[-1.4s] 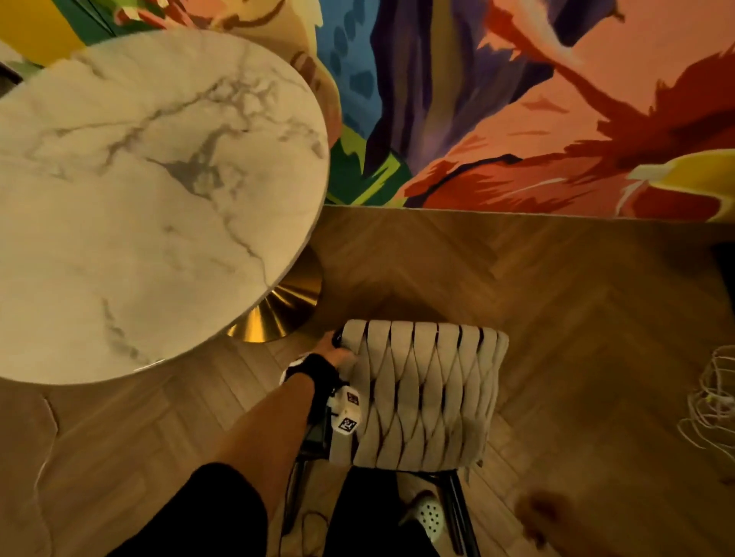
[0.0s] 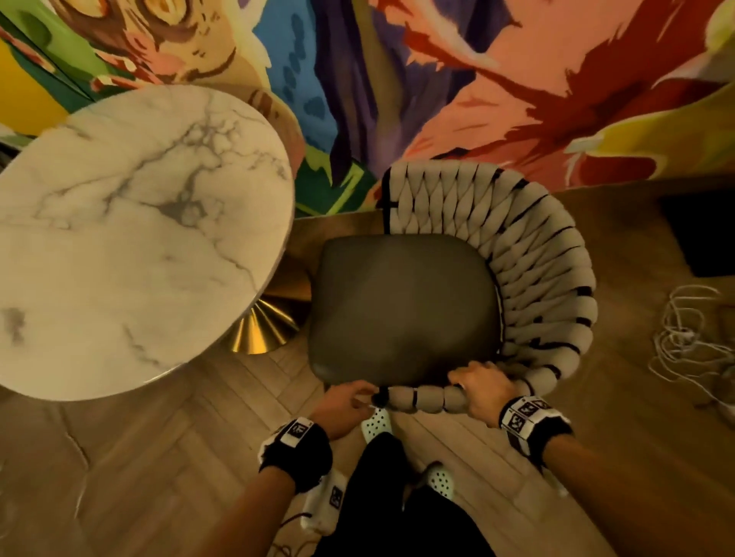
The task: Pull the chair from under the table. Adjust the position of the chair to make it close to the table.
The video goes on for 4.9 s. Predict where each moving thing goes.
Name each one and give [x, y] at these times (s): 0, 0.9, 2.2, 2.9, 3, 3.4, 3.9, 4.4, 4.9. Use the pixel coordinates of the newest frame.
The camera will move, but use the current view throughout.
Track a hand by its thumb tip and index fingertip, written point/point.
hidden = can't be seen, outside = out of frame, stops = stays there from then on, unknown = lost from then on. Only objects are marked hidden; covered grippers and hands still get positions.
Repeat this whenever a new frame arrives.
woven-back chair with dark seat: [459, 293] [464, 343] [407, 229] [379, 210] [379, 204] [371, 207] [365, 228] stops
left hand: [373, 412]/[381, 397] [283, 511]/[291, 520] [304, 321]/[313, 321] [293, 329]/[304, 326] [287, 340]/[299, 337] [234, 410]/[244, 413] [208, 455]/[220, 458] [221, 429]/[231, 433] [228, 424]/[235, 430]
right hand: [461, 401]/[451, 387] [524, 440]/[520, 435] [484, 182]/[499, 185] [446, 204]/[457, 178] [425, 235]/[426, 211] [327, 328]/[329, 317] [331, 347]/[325, 333] [436, 295]/[449, 284] [415, 291]/[429, 293]

